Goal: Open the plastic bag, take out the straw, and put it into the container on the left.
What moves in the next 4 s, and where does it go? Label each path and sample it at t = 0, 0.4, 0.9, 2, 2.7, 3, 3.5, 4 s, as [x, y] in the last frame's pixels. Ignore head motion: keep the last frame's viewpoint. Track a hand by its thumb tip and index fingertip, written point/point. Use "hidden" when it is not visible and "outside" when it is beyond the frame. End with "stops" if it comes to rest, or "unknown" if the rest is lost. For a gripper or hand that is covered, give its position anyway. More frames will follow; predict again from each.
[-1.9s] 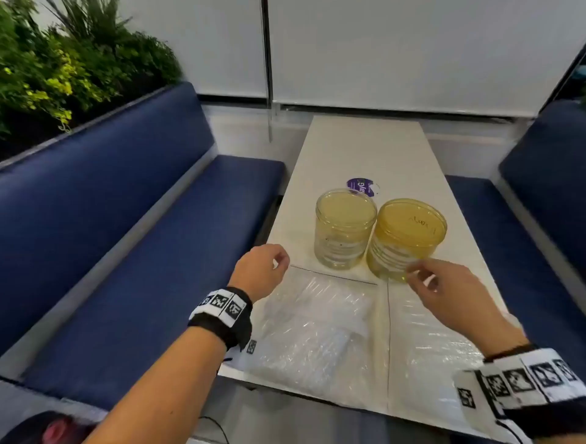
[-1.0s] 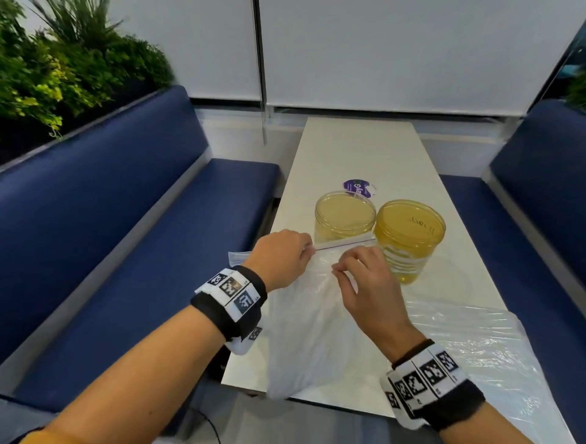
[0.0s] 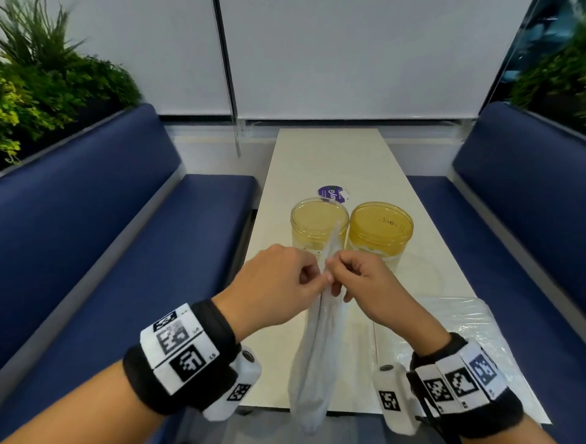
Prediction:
clear plastic zip bag: [319, 339] [325, 339] [332, 341] [338, 328] [339, 335] [335, 334] [350, 330] [356, 320]
bunch of clear wrapped straws: hidden hidden hidden hidden hidden hidden [339, 268] [343, 253]
left hand: [334, 271]/[315, 287] [323, 268]/[322, 291] [332, 263]/[332, 287] [294, 264]/[303, 253] [327, 281]/[342, 246] [322, 277]/[339, 248] [363, 301]/[346, 250] [347, 262]/[348, 250]
right hand: [328, 258]/[330, 285] [328, 265]/[332, 282] [334, 250]/[336, 270] [386, 270]/[388, 262] [336, 298]/[328, 284] [352, 302]/[342, 282] [348, 283]/[334, 269] [329, 214]/[322, 228]

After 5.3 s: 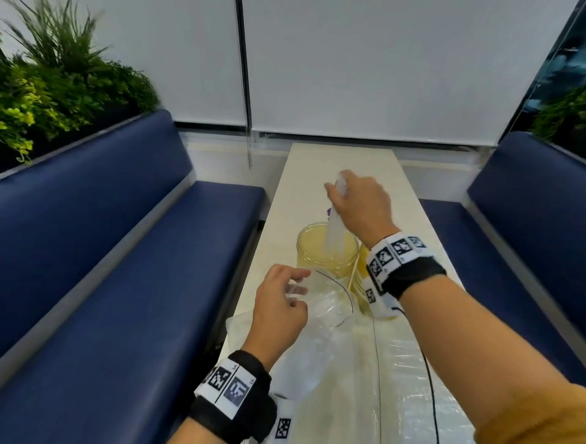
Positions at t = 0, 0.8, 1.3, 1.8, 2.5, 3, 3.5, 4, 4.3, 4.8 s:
clear plastic zip bag: [309, 348] [312, 352] [312, 367] [315, 376] [325, 366] [310, 361] [301, 344] [300, 343] [312, 347] [313, 361]
bunch of clear wrapped straws: [336, 220] [341, 257] [341, 257] [341, 257] [341, 257] [341, 257] hidden hidden hidden hidden
bunch of clear wrapped straws: hidden hidden hidden [341, 336] [345, 307] [389, 245] [333, 237] [349, 248] stops
left hand: [297, 301]/[312, 278] [300, 306]/[317, 271] [303, 321]/[322, 277] [346, 335]/[330, 289] [317, 286]/[318, 292] [319, 300]/[309, 288] [287, 300]/[306, 270] [291, 300]/[309, 264] [298, 311]/[317, 277] [301, 318]/[324, 279]
right hand: [329, 183]/[341, 180] [326, 225]/[344, 233] [322, 324]/[323, 303] [330, 302]/[321, 290] [288, 282]/[306, 274] [355, 155]/[367, 181] [318, 222]/[335, 228] [323, 219]/[328, 222] [312, 278]/[311, 295] [313, 320]/[314, 308]

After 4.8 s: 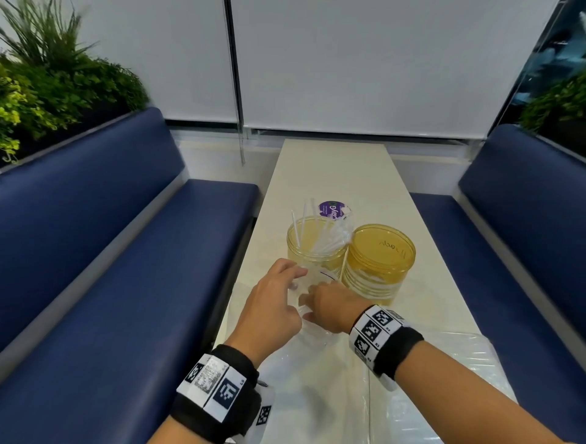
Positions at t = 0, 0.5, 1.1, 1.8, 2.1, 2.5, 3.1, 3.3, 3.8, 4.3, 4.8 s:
clear plastic zip bag: [302, 350] [302, 354] [311, 340] [290, 341] [284, 335] [274, 338] [279, 327] [283, 325] [283, 349] [288, 355] [307, 337]
bunch of clear wrapped straws: hidden [310, 291] [299, 252] [257, 194] [279, 206] [293, 244] [322, 244] [322, 244] [322, 244] [322, 244] hidden
bunch of clear wrapped straws: hidden hidden hidden hidden hidden hidden hidden hidden hidden [304, 290] [298, 254]
left hand: [290, 309]/[312, 271] [333, 324]/[314, 273] [302, 277]/[299, 281] [310, 281]/[294, 268] [285, 293]/[291, 266] [273, 290]/[285, 262] [278, 279]/[289, 251] [283, 284]/[295, 245] [291, 308]/[306, 264] [326, 317]/[310, 274] [308, 263]/[296, 276]
right hand: [303, 311]/[305, 300] [309, 288]/[305, 282] [279, 234]/[287, 210] [313, 128]/[333, 149] [314, 141]/[325, 152] [298, 214]/[323, 220] [311, 211]/[311, 211] [307, 237]/[322, 256] [295, 321]/[304, 304] [298, 295]/[302, 284] [283, 228]/[292, 225]

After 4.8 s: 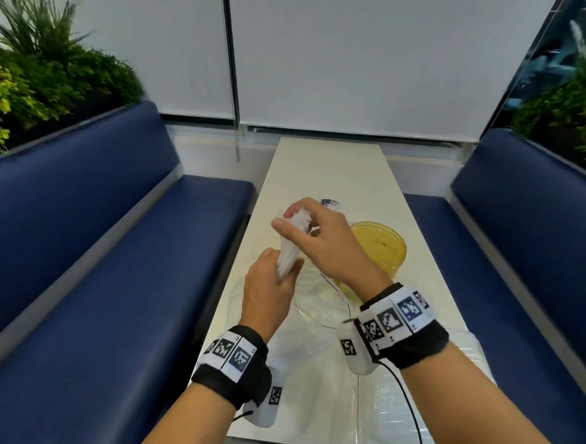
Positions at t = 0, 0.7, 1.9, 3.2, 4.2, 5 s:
clear plastic zip bag: [298, 330] [297, 336] [277, 322] [281, 346] [290, 342] [288, 334]
bunch of clear wrapped straws: [290, 247] [292, 230] [314, 217] hidden hidden hidden
bunch of clear wrapped straws: hidden hidden hidden hidden [298, 276] [284, 248]
left hand: [300, 257]/[288, 270] [303, 276]/[289, 272] [282, 276]/[284, 258] [277, 304]/[309, 274] [308, 280]/[294, 278] [290, 262]/[292, 270]
right hand: [276, 221]/[285, 218] [276, 199]/[274, 212] [309, 196]/[320, 195] [297, 319]/[293, 305] [288, 272]/[288, 265] [265, 236]/[261, 251]

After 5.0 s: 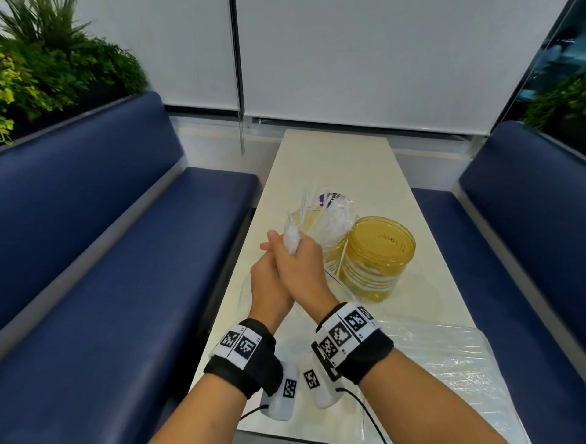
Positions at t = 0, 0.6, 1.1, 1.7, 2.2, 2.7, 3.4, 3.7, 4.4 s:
clear plastic zip bag: [295, 330] [282, 331] [274, 331] [280, 325] [277, 324] [274, 320] [282, 331] [281, 339] [280, 348]
bunch of clear wrapped straws: [291, 243] [321, 158] [321, 197] [324, 214] hidden hidden hidden hidden hidden
left hand: [296, 258]/[299, 266] [298, 276]/[290, 267] [293, 272]/[285, 264] [297, 264]/[290, 253] [290, 261]/[286, 253] [282, 266]/[287, 252] [285, 285]/[306, 256] [279, 295]/[307, 266] [297, 307]/[305, 271]
right hand: [272, 231]/[267, 246] [316, 90]/[319, 105] [309, 182]/[340, 148] [323, 186]/[323, 187] [320, 180]/[321, 196] [324, 179]/[324, 182] [298, 288]/[301, 292] [307, 315]/[300, 298] [314, 299]/[300, 289]

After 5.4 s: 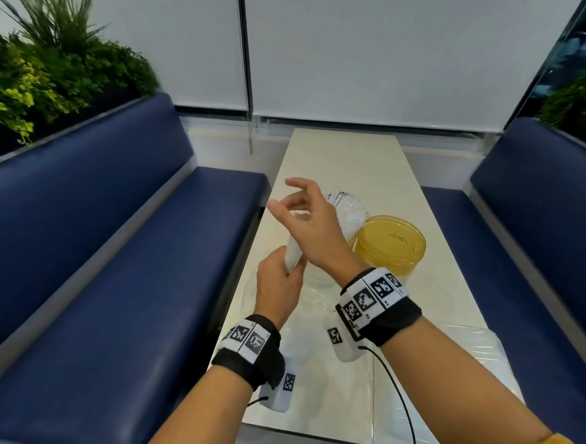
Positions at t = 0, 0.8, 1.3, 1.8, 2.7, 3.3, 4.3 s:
clear plastic zip bag: [300, 325] [289, 326] [288, 319] [294, 318] [287, 312] [290, 321] [294, 326]
bunch of clear wrapped straws: [294, 252] [331, 146] [325, 199] [326, 208] hidden hidden hidden
left hand: [303, 255]/[301, 268] [306, 272]/[299, 265] [299, 265]/[293, 259] [304, 261]/[299, 255] [291, 259]/[290, 251] [296, 285]/[316, 249] [301, 285]/[306, 250]
right hand: [272, 203]/[284, 185] [344, 78]/[336, 93] [316, 179]/[331, 158] [346, 165]/[331, 175] [299, 179]/[303, 180] [310, 243]/[325, 260] [350, 285]/[354, 280]

